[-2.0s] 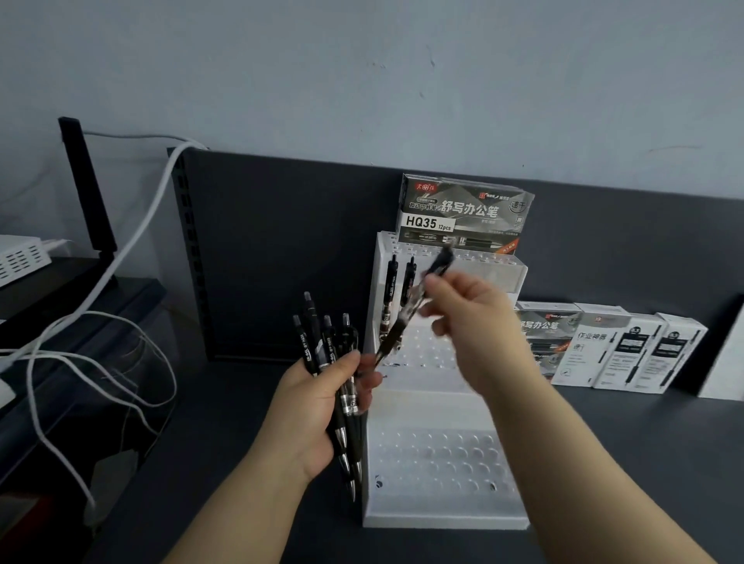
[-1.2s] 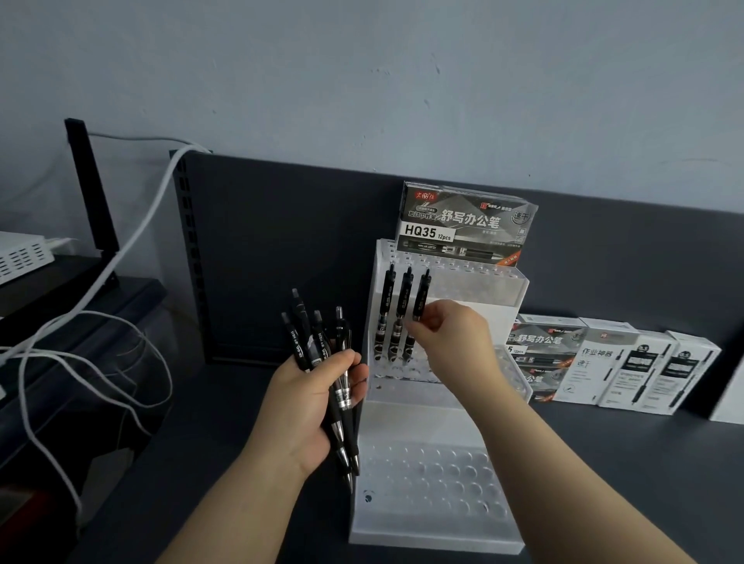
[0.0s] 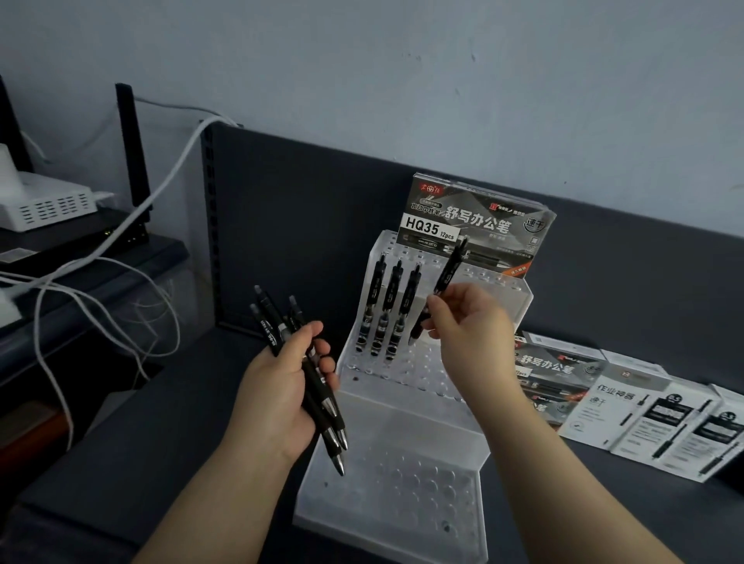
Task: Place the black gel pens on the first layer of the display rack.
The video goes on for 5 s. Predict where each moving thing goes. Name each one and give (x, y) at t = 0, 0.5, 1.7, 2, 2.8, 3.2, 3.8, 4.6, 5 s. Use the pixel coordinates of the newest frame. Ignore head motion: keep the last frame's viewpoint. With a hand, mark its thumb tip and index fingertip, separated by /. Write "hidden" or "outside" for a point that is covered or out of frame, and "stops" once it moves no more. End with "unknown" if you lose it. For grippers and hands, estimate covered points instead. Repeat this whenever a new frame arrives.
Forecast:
bunch of black gel pens: (306, 372) (313, 371) (335, 380) (342, 385) (356, 389) (370, 390) (389, 390) hidden hidden
black gel pen: (438, 291) (418, 315) stops
black gel pen: hidden hidden hidden hidden (485, 290) (452, 324) stops
black gel pen: hidden hidden hidden hidden hidden hidden (406, 391) (467, 330) (471, 329)
black gel pen: hidden hidden hidden hidden hidden hidden (384, 387) (401, 392) (446, 397)
left hand: (316, 326)/(330, 323) (334, 329)/(342, 325) (338, 319)/(363, 331) (353, 328)/(367, 343) (373, 330)/(394, 330) (382, 345)/(395, 340) (403, 343)/(423, 333) (398, 344)/(409, 346) (435, 345)/(455, 346)
right hand: (434, 294)/(434, 293) (418, 319)/(416, 321) (437, 324)/(429, 325) (430, 326)/(439, 325) (474, 305)/(469, 299) (452, 337)/(447, 341) (402, 398)/(396, 398) (461, 337)/(465, 342) (437, 385)/(442, 375)

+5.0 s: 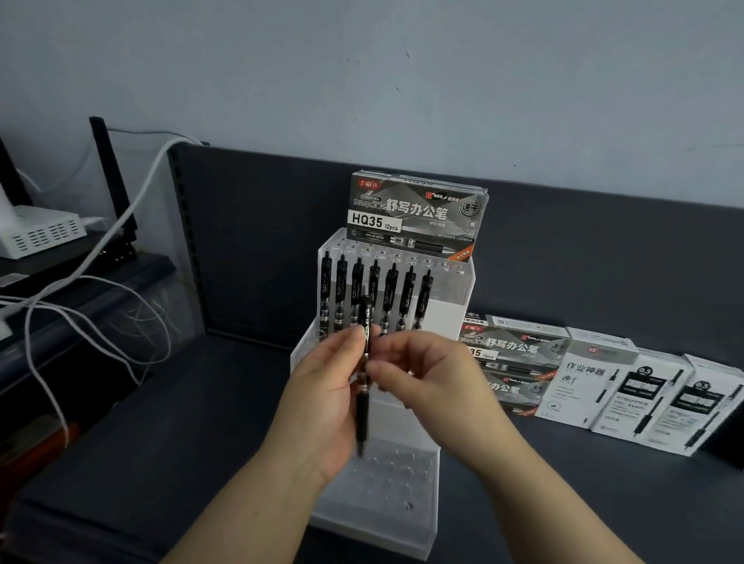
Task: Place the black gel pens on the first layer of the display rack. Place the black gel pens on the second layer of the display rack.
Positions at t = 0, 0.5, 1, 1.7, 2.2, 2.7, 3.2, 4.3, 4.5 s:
black gel pen: (363, 374) (462, 291) (436, 318) stops
left hand: (364, 329)/(385, 329) (390, 365)/(383, 358) (386, 363)/(382, 353) (410, 384)/(402, 348) outside outside outside outside outside
right hand: (366, 366)/(366, 356) (452, 298)/(451, 292) (432, 322)/(433, 322) (514, 465)/(523, 425) outside outside outside outside outside

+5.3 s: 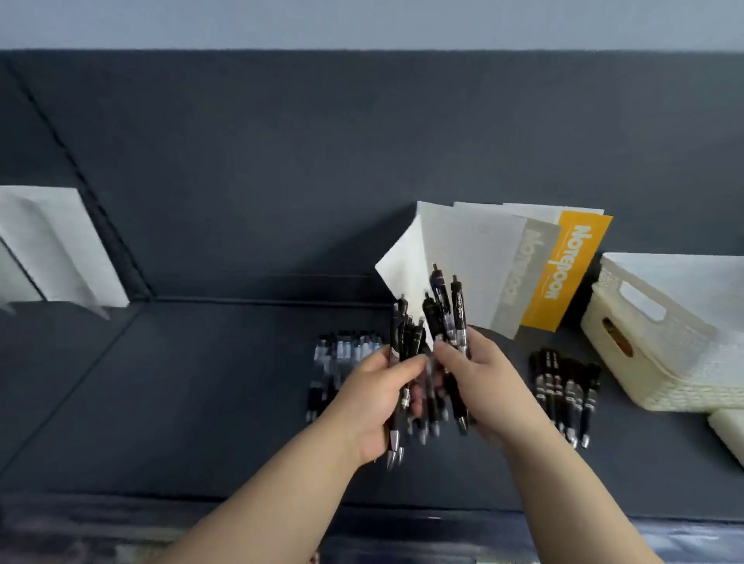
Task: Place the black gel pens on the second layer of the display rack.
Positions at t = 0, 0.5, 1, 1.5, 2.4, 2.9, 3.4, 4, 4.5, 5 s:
bunch of black gel pens: (424, 361) outside outside outside outside outside outside outside outside outside
left hand: (429, 361)/(432, 362) outside outside outside outside outside outside outside outside outside
right hand: (432, 337)/(427, 349) outside outside outside outside outside outside outside outside outside

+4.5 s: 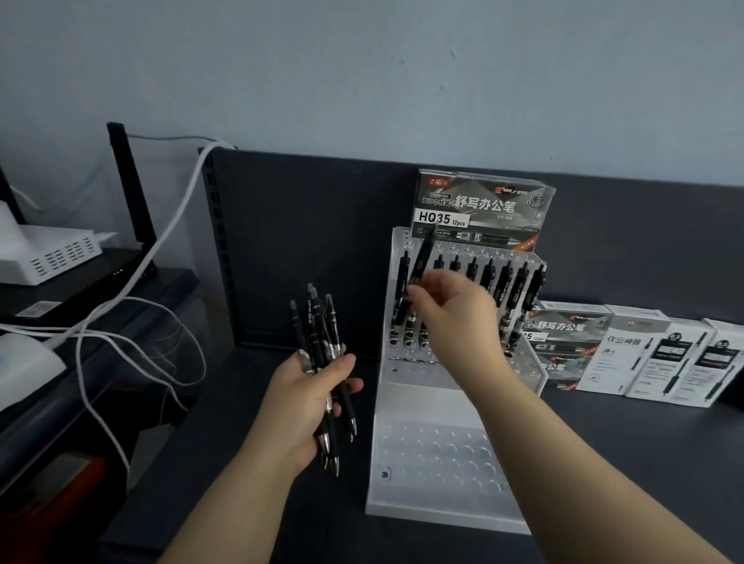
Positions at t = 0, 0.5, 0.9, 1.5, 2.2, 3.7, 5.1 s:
bunch of black gel pens: (324, 374) (323, 371) (337, 368) (329, 364) (344, 365) (374, 369) (378, 347)
black gel pen: (415, 279) (398, 305) stops
black gel pen: hidden hidden (365, 359) (423, 294) (415, 302) stops
black gel pen: hidden hidden hidden hidden (370, 347) (433, 304) (433, 304)
black gel pen: hidden hidden hidden hidden hidden (392, 376) (449, 309)
left hand: (354, 357)/(350, 347) (351, 356)/(350, 351) (369, 353)/(372, 347) (352, 338)/(356, 343) (373, 346)/(374, 341) (389, 336)/(403, 339) (382, 320)/(402, 326)
right hand: (413, 281)/(415, 272) (400, 306)/(397, 306) (356, 338)/(360, 352) (417, 282)/(425, 292) (400, 309)/(415, 310) (391, 334)/(389, 340) (450, 303)/(453, 306)

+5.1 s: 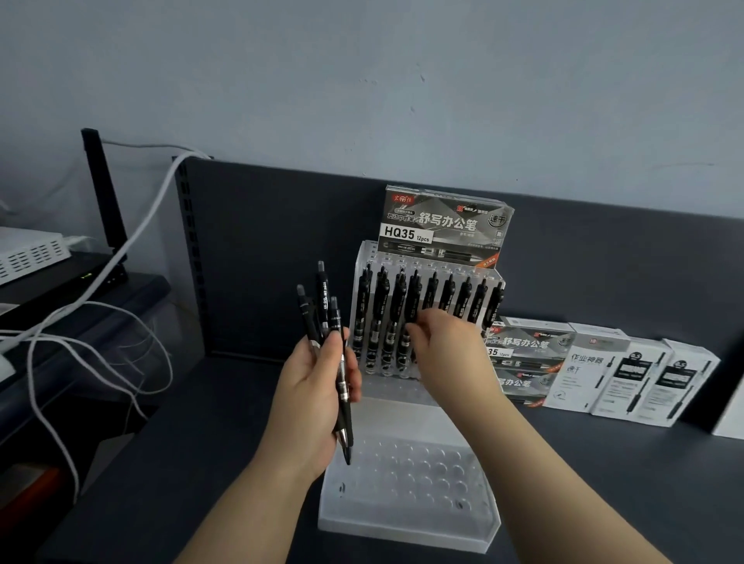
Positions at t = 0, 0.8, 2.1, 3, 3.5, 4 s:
bunch of black gel pens: (331, 358) (355, 345) hidden hidden hidden hidden
black gel pen: (342, 381) (455, 296) (427, 322) stops
black gel pen: hidden hidden (399, 378) (378, 345) (397, 351) (470, 312)
left hand: (337, 331)/(356, 338) (366, 332)/(386, 323) (416, 353)/(435, 344) (377, 337)/(386, 335) (394, 330)/(407, 325) (426, 332)/(430, 309)
right hand: (410, 316)/(415, 320) (448, 299)/(446, 294) (429, 331)/(430, 344) (443, 323)/(451, 303) (452, 323)/(453, 309) (456, 323)/(463, 323)

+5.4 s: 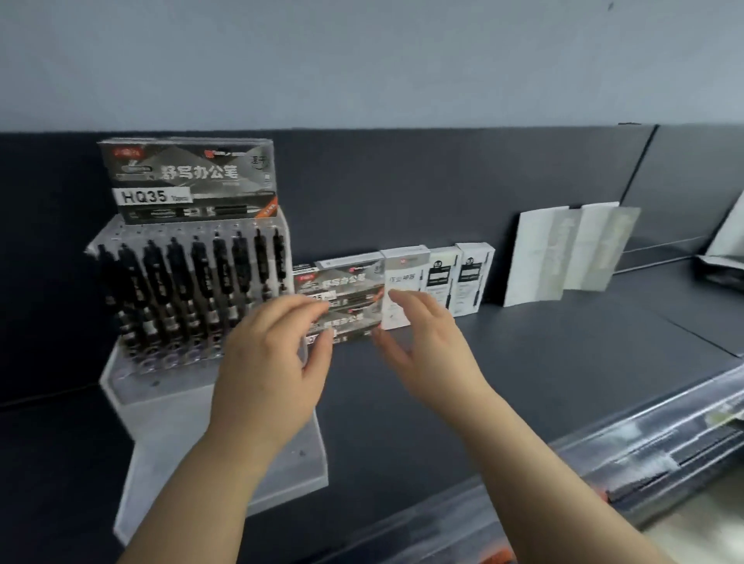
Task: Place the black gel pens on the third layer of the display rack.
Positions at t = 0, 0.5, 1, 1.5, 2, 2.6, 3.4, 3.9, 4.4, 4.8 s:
bunch of black gel pens: hidden outside outside outside outside outside outside outside (707, 529) outside
left hand: (325, 326)/(323, 306) (714, 358)/(683, 302) outside outside outside outside outside outside (705, 495)/(688, 485) (509, 525)/(510, 517)
right hand: (373, 324)/(386, 284) (735, 355)/(737, 312) outside outside outside outside outside outside (708, 495)/(707, 520) (498, 464)/(486, 469)

